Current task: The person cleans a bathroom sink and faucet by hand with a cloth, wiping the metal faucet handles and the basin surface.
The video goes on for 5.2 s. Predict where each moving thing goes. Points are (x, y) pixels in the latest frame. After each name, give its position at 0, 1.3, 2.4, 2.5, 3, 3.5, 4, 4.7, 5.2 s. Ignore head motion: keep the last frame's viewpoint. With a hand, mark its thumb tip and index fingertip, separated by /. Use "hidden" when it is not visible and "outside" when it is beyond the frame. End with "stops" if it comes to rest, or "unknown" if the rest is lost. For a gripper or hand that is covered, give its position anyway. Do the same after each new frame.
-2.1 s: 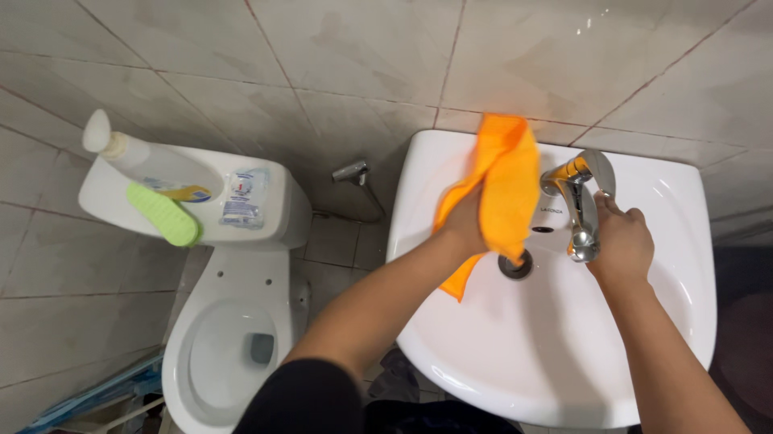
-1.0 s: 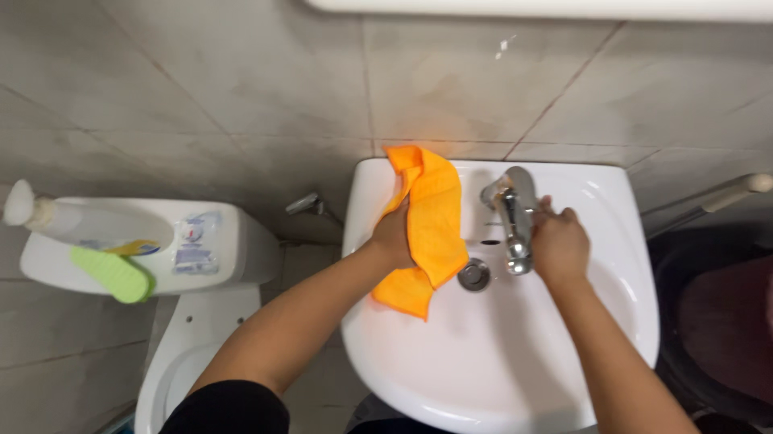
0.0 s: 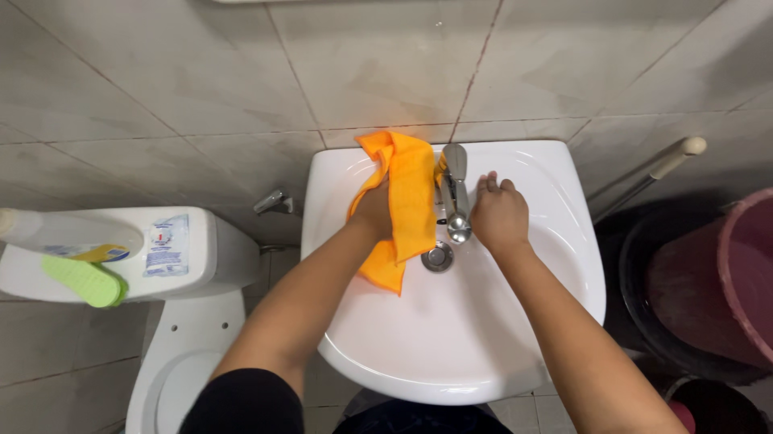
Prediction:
orange cleaning cloth: (406, 203) (361, 320) (454, 324) (425, 316) (390, 297) (492, 320) (534, 229) (478, 200) (495, 202)
left hand: (424, 205)/(423, 172) (372, 366)/(365, 340) (476, 343)/(456, 305) (447, 347)/(423, 306) (352, 271)/(362, 255) (431, 327)/(439, 314) (424, 307)/(419, 286) stops
right hand: (488, 200)/(486, 177) (548, 223)/(533, 211) (467, 337)/(464, 320) (432, 336)/(430, 321) (361, 296)/(374, 277) (509, 336)/(512, 329) (532, 200)/(559, 166) (472, 198)/(472, 171) (485, 194)/(473, 167)

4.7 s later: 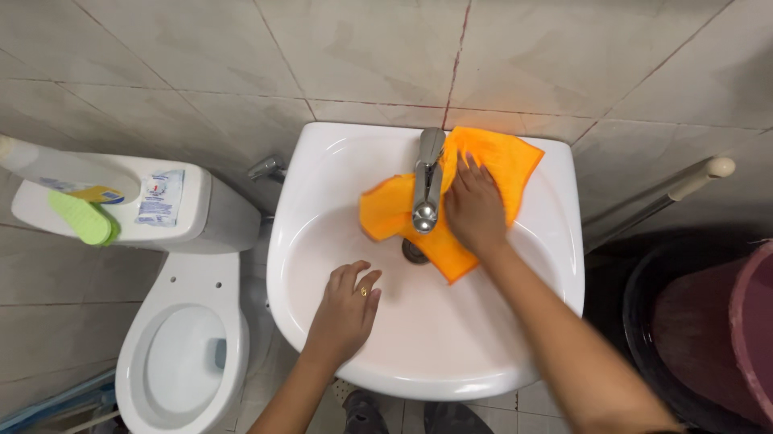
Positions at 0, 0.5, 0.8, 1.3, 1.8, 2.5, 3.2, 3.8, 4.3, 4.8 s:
orange cleaning cloth: (465, 193) (483, 197) (522, 211) (529, 244) (538, 273) (369, 311) (483, 325) (523, 302) (422, 331) (359, 303)
left hand: (380, 293)/(378, 273) (380, 293)/(379, 276) (377, 292)/(377, 276) (389, 300)/(391, 281) (383, 295)/(389, 283) (347, 315)/(350, 289) (532, 391)/(510, 335) (615, 322)/(569, 263) (410, 348)/(430, 327) (367, 310)/(298, 310)
right hand: (459, 190)/(463, 161) (473, 187)/(464, 157) (532, 209)/(541, 171) (522, 294)/(593, 270) (494, 300)/(507, 265) (303, 317)/(304, 289) (473, 357)/(467, 326) (649, 364)/(647, 328) (572, 325)/(555, 299) (402, 297)/(374, 285)

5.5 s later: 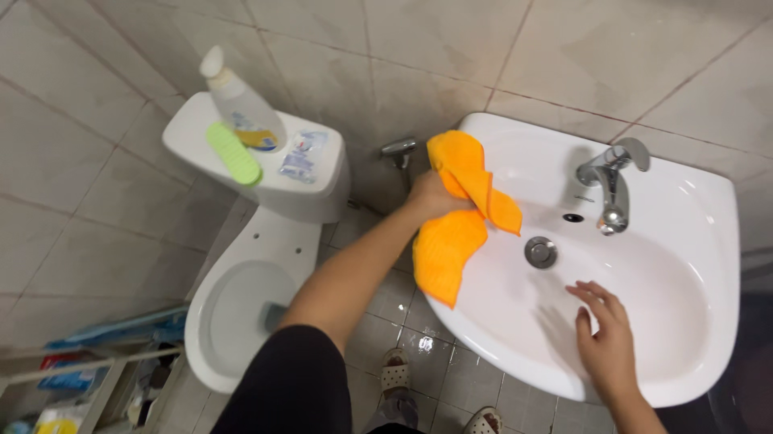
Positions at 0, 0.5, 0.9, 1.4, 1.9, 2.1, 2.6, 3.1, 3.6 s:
orange cleaning cloth: (459, 207) (467, 191) (486, 141) (454, 239) (555, 352) (634, 343) (625, 363) (664, 248) (697, 300)
left hand: (470, 197)/(457, 178) (468, 187)/(440, 167) (486, 130)/(457, 138) (448, 238)/(439, 203) (573, 396)/(578, 350) (673, 385)/(651, 332) (643, 405)/(655, 355) (699, 262)/(713, 208) (715, 323)/(711, 261)
right hand: (582, 312)/(569, 289) (579, 316)/(567, 297) (577, 317)/(563, 298) (582, 313)/(571, 291) (769, 346)/(763, 318) outside (772, 317)/(772, 288) outside outside

